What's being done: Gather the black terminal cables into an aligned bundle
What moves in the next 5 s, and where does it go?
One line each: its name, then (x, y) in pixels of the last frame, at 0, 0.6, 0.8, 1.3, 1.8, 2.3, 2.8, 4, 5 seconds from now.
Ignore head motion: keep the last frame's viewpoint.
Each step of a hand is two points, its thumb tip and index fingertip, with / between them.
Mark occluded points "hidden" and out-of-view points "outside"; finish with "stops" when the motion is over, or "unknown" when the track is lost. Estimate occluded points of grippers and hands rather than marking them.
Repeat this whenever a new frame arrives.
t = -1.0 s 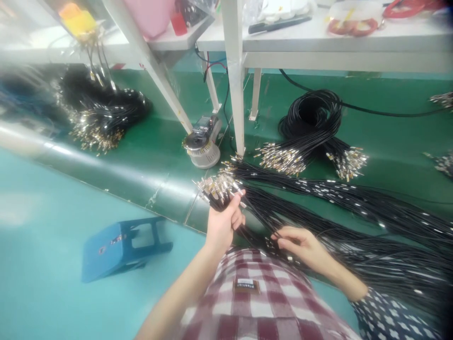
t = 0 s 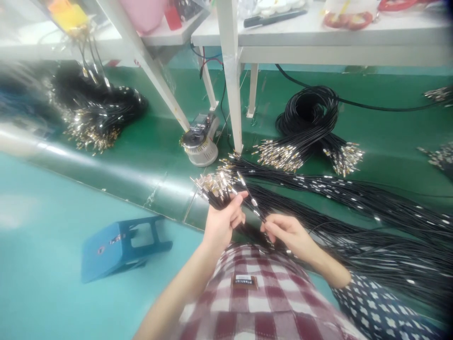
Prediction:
bundle of black terminal cables: (219, 200) (219, 202) (215, 204) (214, 203) (201, 217) (199, 215) (209, 205) (224, 196) (225, 198)
black cables with metal terminals: (258, 211) (246, 206) (247, 217) (246, 206) hidden hidden hidden hidden hidden
black cables with metal terminals: hidden hidden hidden hidden hidden hidden (271, 174) (252, 200) (251, 208)
left hand: (241, 196)/(244, 195) (247, 201)/(244, 201) (242, 201)/(241, 201) (235, 201)/(239, 198) (217, 209)/(222, 220) (212, 207)/(212, 231) (228, 201)/(226, 216) (255, 197)/(250, 198) (249, 198)/(250, 195)
right hand: (264, 223)/(264, 236) (248, 213)/(247, 213) (252, 223)/(253, 228) (251, 216)/(255, 231) (256, 214)/(259, 228) (257, 194)/(255, 193) (276, 182)/(273, 179) (255, 210)/(252, 213) (255, 211)/(254, 222)

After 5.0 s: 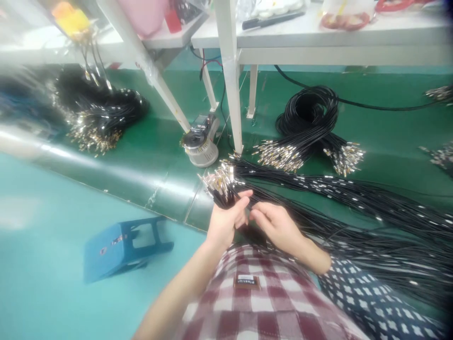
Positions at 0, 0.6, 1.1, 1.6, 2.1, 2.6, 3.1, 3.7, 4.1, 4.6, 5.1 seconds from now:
bundle of black terminal cables: (225, 198) (217, 204) (199, 215) (202, 213) (207, 209) (209, 207) (214, 203) (221, 206) (220, 206) (218, 205) (217, 204)
black cables with metal terminals: (251, 208) (275, 220) hidden hidden hidden hidden hidden hidden hidden hidden hidden
black cables with metal terminals: hidden hidden hidden (250, 198) (259, 177) (263, 180) (254, 216) (254, 213) (255, 212) (247, 211) (246, 212)
left hand: (249, 198)/(251, 196) (234, 201)/(243, 210) (215, 211)/(222, 224) (217, 208)/(219, 226) (222, 204)/(224, 222) (226, 203)/(228, 221) (236, 197)/(236, 200) (249, 206)/(241, 211) (246, 203)/(245, 200) (243, 200)/(244, 199) (241, 200)/(242, 199)
right hand: (255, 211)/(254, 223) (295, 225)/(297, 230) (269, 206)/(267, 205) (254, 201)/(253, 199) (262, 190)/(259, 189) (264, 190)/(260, 189) (261, 226)/(256, 227) (260, 219)/(258, 230) (261, 221)/(258, 234) (248, 217)/(250, 226) (245, 221)/(254, 228)

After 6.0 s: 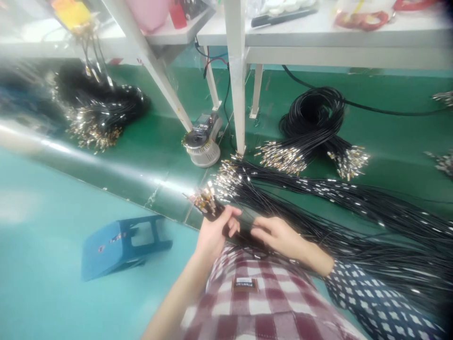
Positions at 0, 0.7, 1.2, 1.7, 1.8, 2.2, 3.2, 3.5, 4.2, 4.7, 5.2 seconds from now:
bundle of black terminal cables: (213, 212) (206, 217) (212, 208) (209, 209) (209, 209) (208, 208) (215, 208) (214, 209) (211, 208) (214, 208) (213, 221)
black cable with metal terminal: hidden hidden hidden hidden hidden (249, 193) (246, 216) (246, 215) hidden hidden hidden
left hand: (233, 205)/(237, 214) (220, 211)/(222, 231) (233, 205)/(236, 198) (228, 204)/(228, 210) (229, 205)/(228, 210) (225, 205)/(228, 217) (237, 204)/(240, 203) (236, 206)/(238, 198) (230, 205)/(232, 204) (232, 204)/(236, 205) (232, 212)/(232, 209)
right hand: (252, 231)/(255, 238) (239, 205)/(240, 207) (254, 222)/(254, 231) (251, 201)/(255, 202) (251, 199)/(255, 198) (250, 196)/(253, 193) (253, 226)/(251, 232) (253, 224)/(249, 229) (263, 191)/(262, 195) (257, 236)/(258, 241) (255, 191)/(258, 196)

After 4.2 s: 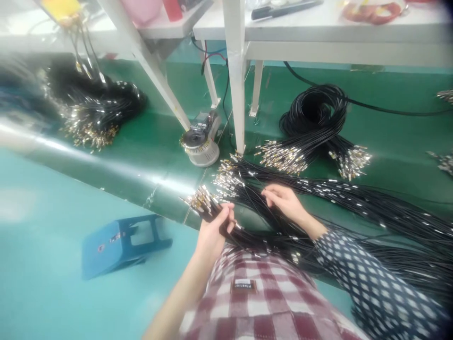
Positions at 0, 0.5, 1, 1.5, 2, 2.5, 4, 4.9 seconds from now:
bundle of black terminal cables: (210, 212) (213, 212) (212, 226) (215, 211) (218, 211) (217, 210) (215, 205) (214, 210)
black cable with metal terminal: hidden hidden (254, 194) (261, 203) (248, 223) (251, 218) hidden hidden
left hand: (230, 209)/(232, 207) (231, 208)/(236, 209) (232, 216)/(232, 212) (235, 207)/(234, 199) (243, 208)/(244, 206) (239, 208)/(239, 204) (234, 202)/(232, 200) (236, 208)/(236, 203)
right hand: (263, 193)/(262, 196) (257, 241)/(258, 245) (255, 192)/(258, 197) (273, 216)/(268, 226) (254, 236)/(256, 247) (257, 228)/(257, 240) (253, 217)/(258, 219) (237, 218)/(242, 231)

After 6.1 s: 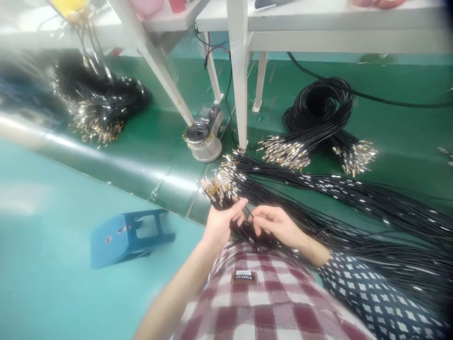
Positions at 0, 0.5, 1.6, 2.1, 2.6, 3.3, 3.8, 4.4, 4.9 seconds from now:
bundle of black terminal cables: (222, 201) (219, 204) (215, 206) (218, 207) (218, 207) (217, 206) (213, 205) (204, 210) (206, 209)
black cable with metal terminal: (248, 212) (242, 206) (248, 216) (242, 207) (242, 205) (243, 205) (242, 200) hidden hidden
left hand: (246, 202)/(240, 203) (242, 204)/(241, 205) (234, 200)/(237, 202) (238, 202)/(241, 205) (239, 202)/(237, 211) (239, 201)/(238, 206) (231, 198)/(235, 194) (218, 202)/(222, 214) (222, 202)/(221, 213)
right hand: (251, 218)/(250, 223) (244, 214)/(245, 216) (252, 231)/(260, 236) (243, 208)/(243, 225) (243, 205)/(244, 219) (246, 204)/(251, 221) (246, 212)/(248, 227) (247, 201)/(248, 198) (246, 205)/(246, 203)

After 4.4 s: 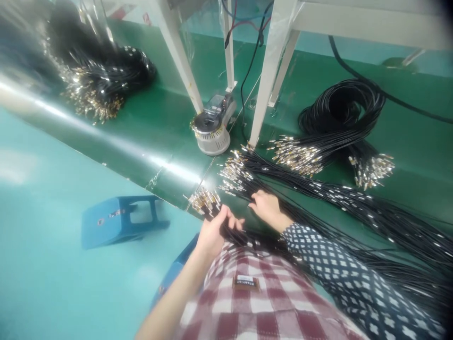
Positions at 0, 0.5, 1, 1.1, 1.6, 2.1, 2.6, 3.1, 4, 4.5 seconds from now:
bundle of black terminal cables: (212, 212) (213, 210) (218, 207) (224, 203) (229, 204) (226, 205) (221, 208) (211, 215) (228, 208) (222, 208)
black cable with metal terminal: hidden (249, 200) (257, 209) (258, 213) (262, 218) (255, 209) (251, 217) hidden hidden hidden
left hand: (228, 205)/(230, 217) (232, 205)/(229, 216) (241, 207)/(239, 197) (248, 207)/(246, 198) (255, 209)/(248, 207) (253, 209)/(253, 210) (245, 208)/(246, 207) (230, 212)/(232, 219) (253, 208)/(250, 205) (245, 207)/(242, 207)
right hand: (252, 202)/(254, 199) (250, 205)/(251, 203) (262, 226)/(264, 227) (266, 231)/(268, 232) (273, 233)/(272, 234) (253, 218)/(252, 221) (260, 228)/(258, 230) (238, 211)/(240, 222) (270, 228)/(269, 232) (250, 222)/(253, 223)

